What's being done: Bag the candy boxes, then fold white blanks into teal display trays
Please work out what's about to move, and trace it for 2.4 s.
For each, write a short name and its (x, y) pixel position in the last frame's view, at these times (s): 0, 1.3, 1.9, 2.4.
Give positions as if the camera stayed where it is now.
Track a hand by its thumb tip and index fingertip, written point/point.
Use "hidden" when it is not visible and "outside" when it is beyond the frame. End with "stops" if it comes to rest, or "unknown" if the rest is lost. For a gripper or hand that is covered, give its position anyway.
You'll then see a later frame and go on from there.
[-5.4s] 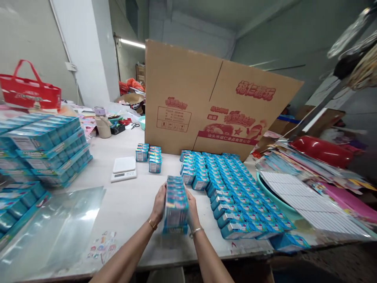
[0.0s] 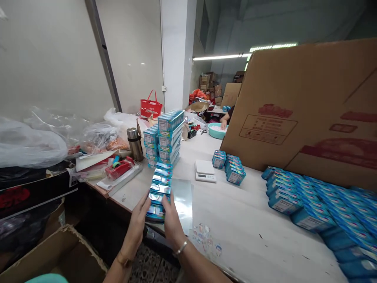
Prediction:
teal tray of candy boxes: (160, 191) (262, 242) stops
clear plastic bag: hidden (187, 203) outside outside
left hand: (151, 201)/(153, 191) (199, 206)/(196, 207) (254, 240)/(251, 235) (264, 213)/(257, 214)
right hand: (172, 202)/(171, 192) (248, 238)/(235, 218) outside outside

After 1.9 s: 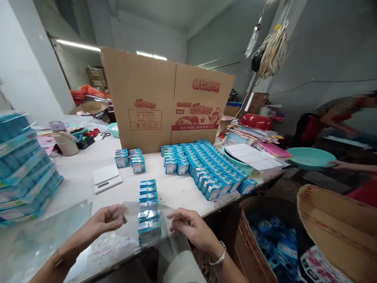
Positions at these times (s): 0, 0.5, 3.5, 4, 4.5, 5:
teal tray of candy boxes: (148, 209) (148, 209) (150, 181) (145, 183) (149, 204) (150, 208)
clear plastic bag: (147, 232) (146, 235) (149, 179) (145, 181) (149, 209) (150, 210)
left hand: (122, 219)/(127, 214) (123, 192)/(123, 196) (140, 184)/(138, 190) unknown
right hand: (174, 222)/(167, 219) (171, 224)/(170, 216) (152, 177)/(152, 182) (157, 180)/(157, 181) (157, 179)/(155, 175) (154, 180)/(152, 183)

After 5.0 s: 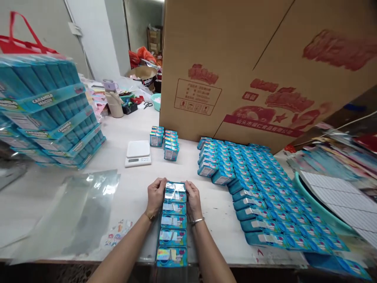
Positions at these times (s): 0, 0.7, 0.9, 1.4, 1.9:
left hand: (166, 180)/(169, 185) (166, 178)/(166, 186) (166, 178)/(167, 185) (172, 178)/(172, 173) (157, 188)/(158, 181)
right hand: (186, 184)/(183, 185) (188, 182)/(187, 190) (188, 182)/(186, 190) (192, 174)/(191, 176) (190, 184)/(188, 184)

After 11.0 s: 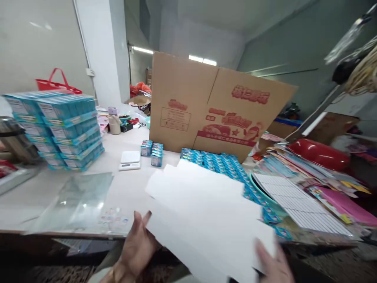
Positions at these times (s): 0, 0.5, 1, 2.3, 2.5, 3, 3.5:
stack of white cardboard blanks: (206, 220) (146, 213) (148, 215) (145, 211) (149, 210) (149, 211) (149, 214)
left hand: (143, 209)/(160, 203) (138, 187)/(140, 181) (140, 205)/(128, 193) unknown

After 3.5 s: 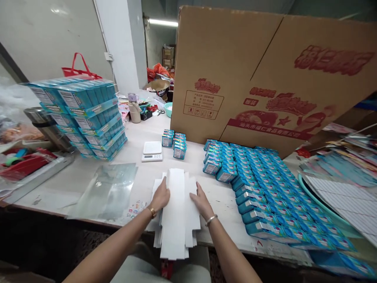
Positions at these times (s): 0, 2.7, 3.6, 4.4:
stack of white cardboard blanks: (176, 212) (173, 210) (175, 221) (176, 216)
left hand: (170, 189)/(166, 176) (164, 188)/(160, 174) (154, 182)/(163, 174) (173, 175)/(172, 170)
right hand: (190, 194)/(192, 180) (189, 193)/(193, 180) (201, 192)/(195, 182) (191, 179)/(189, 175)

